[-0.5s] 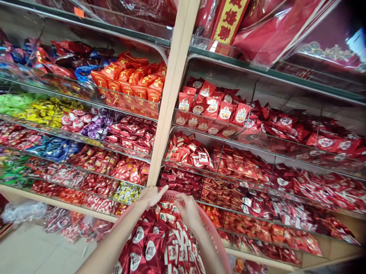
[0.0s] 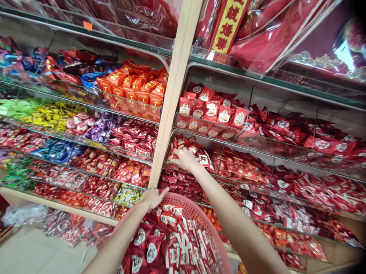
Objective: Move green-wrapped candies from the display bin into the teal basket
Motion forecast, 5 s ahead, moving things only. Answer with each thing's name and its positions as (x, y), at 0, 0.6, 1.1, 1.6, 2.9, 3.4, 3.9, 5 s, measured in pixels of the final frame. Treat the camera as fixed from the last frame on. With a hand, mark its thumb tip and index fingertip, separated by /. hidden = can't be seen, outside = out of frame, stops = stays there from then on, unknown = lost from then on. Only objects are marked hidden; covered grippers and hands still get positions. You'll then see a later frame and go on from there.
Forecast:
pink plastic basket of candies: (172, 244) (172, 246) (171, 246) (171, 244) (171, 241) (171, 245) (171, 246) (169, 235)
small red and white candy packet: hidden (178, 153) (179, 198) (178, 204) (178, 211) (178, 211) (178, 211) hidden
small red and white candy packet: hidden hidden hidden hidden hidden (175, 152) (177, 182) (175, 205)
right hand: (172, 158)/(173, 156) (175, 157)/(173, 153) (178, 202)/(179, 199) (177, 206)/(178, 205) (178, 153)/(175, 148) (176, 153)/(175, 151) (179, 185)/(177, 178) (179, 199)/(177, 196)

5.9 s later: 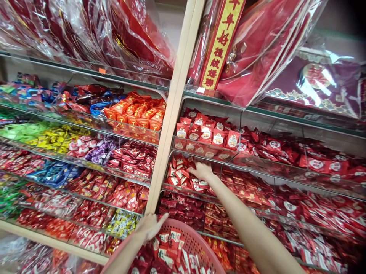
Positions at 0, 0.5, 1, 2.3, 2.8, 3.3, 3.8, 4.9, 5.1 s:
pink plastic basket of candies: (165, 257) (164, 262) (168, 271) outside outside outside outside outside outside
small red and white candy packet: hidden (190, 170) (184, 188) (179, 222) (181, 233) (177, 241) (174, 242) hidden hidden
small red and white candy packet: hidden hidden hidden hidden hidden hidden hidden (189, 171) (187, 178)
right hand: (188, 170)/(192, 165) (190, 165)/(190, 164) (193, 188)/(192, 188) (185, 223)/(179, 224) (185, 231)/(186, 226) (177, 244)/(177, 237) (176, 245)/(176, 232) (193, 168)/(192, 170) (192, 177)/(193, 180)

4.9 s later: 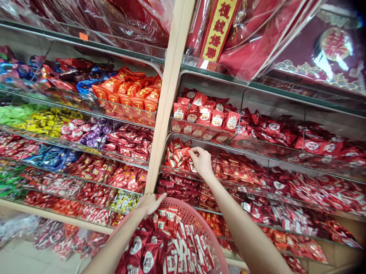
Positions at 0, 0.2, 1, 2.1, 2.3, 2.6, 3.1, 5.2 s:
pink plastic basket of candies: (168, 246) (168, 247) (168, 253) (169, 253) (169, 253) (167, 250) (168, 244) (167, 249)
small red and white candy packet: (186, 153) (184, 160) (171, 212) (170, 221) hidden hidden hidden hidden
small red and white candy packet: hidden hidden hidden hidden hidden hidden (174, 161) (163, 208)
right hand: (190, 151)/(189, 153) (189, 159)/(190, 162) (178, 207)/(178, 211) (170, 220)/(167, 223) (170, 225)/(165, 215) (173, 201)/(170, 195) (176, 165)/(176, 167) (168, 199)/(165, 203)

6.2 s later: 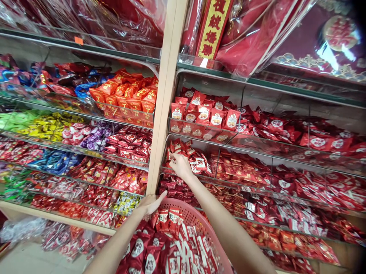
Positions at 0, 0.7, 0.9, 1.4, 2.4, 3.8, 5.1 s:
pink plastic basket of candies: (170, 247) (171, 251) (171, 255) (171, 252) (170, 248) (171, 254) (169, 247)
small red and white candy packet: hidden (180, 156) (170, 178) (166, 218) hidden hidden hidden
small red and white candy packet: hidden hidden hidden hidden (179, 163) (174, 216) (173, 219)
right hand: (172, 161)/(169, 157) (185, 152)/(181, 148) (180, 171)/(175, 167) (171, 211)/(166, 211) (182, 163)/(180, 165) (179, 210)/(178, 214) (171, 197)/(168, 200)

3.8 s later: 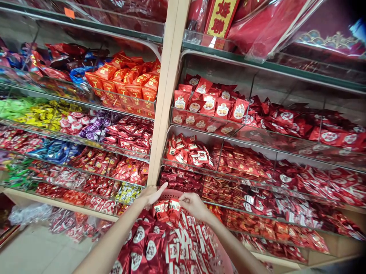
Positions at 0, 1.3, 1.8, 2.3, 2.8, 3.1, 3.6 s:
pink plastic basket of candies: (170, 241) (169, 235) (168, 231) (169, 231) (169, 230) (169, 230) (171, 238)
small red and white candy packet: hidden hidden hidden hidden hidden (183, 152) (174, 172)
right hand: (179, 201)/(178, 204) (171, 188)/(168, 191) (169, 187)/(166, 188) (172, 180)/(170, 180) (189, 148)/(185, 151) (185, 148)/(184, 151) (187, 156)/(183, 159)

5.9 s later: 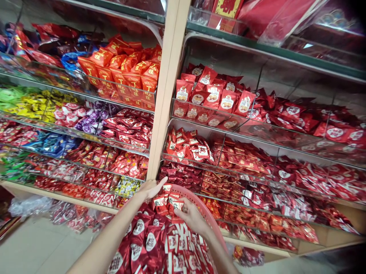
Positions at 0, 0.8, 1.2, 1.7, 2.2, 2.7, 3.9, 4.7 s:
pink plastic basket of candies: (170, 237) (169, 234) (170, 232) (169, 229) (169, 229) (170, 236) (170, 233) (169, 227)
small red and white candy packet: hidden hidden hidden hidden (179, 139) (173, 187) (173, 199) (172, 199)
right hand: (176, 210)/(177, 205) (175, 219)/(174, 217) (178, 161)/(176, 164) (184, 152)/(179, 150) (178, 142)/(179, 139) (175, 187)/(177, 186) (174, 173)/(174, 175) (170, 153)/(171, 149)

